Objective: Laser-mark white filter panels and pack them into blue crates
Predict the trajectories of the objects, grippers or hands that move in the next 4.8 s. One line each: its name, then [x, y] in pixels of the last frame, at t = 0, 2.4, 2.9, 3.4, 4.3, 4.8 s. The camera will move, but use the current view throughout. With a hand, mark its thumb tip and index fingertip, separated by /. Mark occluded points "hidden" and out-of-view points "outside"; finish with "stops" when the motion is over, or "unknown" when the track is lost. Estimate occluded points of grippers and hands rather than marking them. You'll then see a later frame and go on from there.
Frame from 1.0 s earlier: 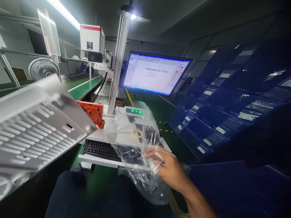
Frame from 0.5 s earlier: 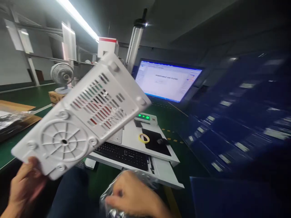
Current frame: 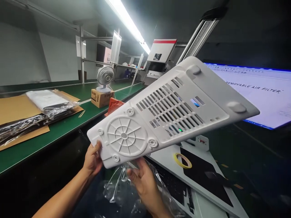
white slotted filter panel: [157, 121] [115, 156] [111, 135] [126, 122] [130, 116] [129, 116]
clear plastic bag: [132, 194] [128, 197] [139, 193] [137, 169] [143, 152] [145, 150]
left hand: [101, 139]/[102, 134] [88, 155]/[70, 141] [73, 129]/[64, 121] [104, 110]/[100, 105] [111, 106]/[108, 101] [111, 107]/[108, 102]
right hand: [127, 166]/[129, 151] [140, 152]/[138, 153] [148, 158]/[160, 152] [148, 139]/[151, 146] [149, 125]/[150, 130] [148, 124]/[150, 127]

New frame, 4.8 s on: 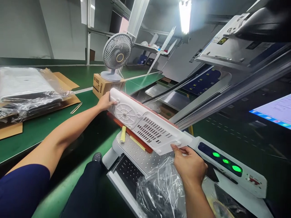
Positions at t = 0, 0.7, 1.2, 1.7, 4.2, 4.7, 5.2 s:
clear plastic bag: [160, 191] [159, 197] [161, 197] [164, 207] hidden outside outside
left hand: [116, 104]/[112, 96] [128, 113]/[130, 94] [130, 111]/[129, 100] [127, 111]/[131, 94] outside outside [50, 202]/[62, 195]

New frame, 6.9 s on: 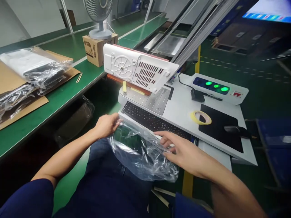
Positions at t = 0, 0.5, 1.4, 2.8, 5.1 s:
white slotted filter panel: [137, 68] [137, 68] [137, 68] [138, 68] [125, 119]
clear plastic bag: [141, 151] [122, 150] [128, 143] [144, 112] hidden
left hand: [122, 121]/[118, 123] [108, 136]/[107, 135] [108, 126]/[107, 130] [116, 65]/[110, 63] [72, 99]/[63, 91]
right hand: [163, 151]/[153, 136] [143, 142]/[140, 138] [151, 142]/[146, 137] [159, 85]/[159, 90] unknown

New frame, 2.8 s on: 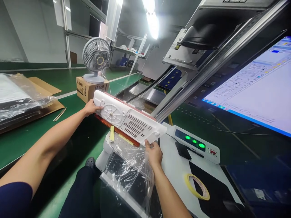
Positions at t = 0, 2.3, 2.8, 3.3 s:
white slotted filter panel: [126, 119] outside [101, 217] outside
clear plastic bag: [131, 173] hidden hidden outside
left hand: [105, 108]/[98, 104] [13, 176]/[9, 150] [13, 174]/[11, 151] [13, 175]/[8, 154]

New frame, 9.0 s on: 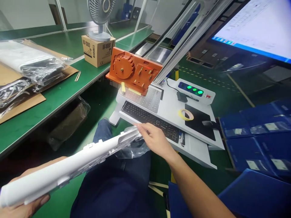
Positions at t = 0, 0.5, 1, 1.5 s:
white slotted filter panel: hidden hidden [51, 161] [73, 150]
clear plastic bag: [132, 145] [102, 128] [78, 126] [93, 124]
right hand: [138, 126]/[133, 125] [75, 108]/[76, 109] [74, 109]/[73, 109] [77, 122]/[76, 121]

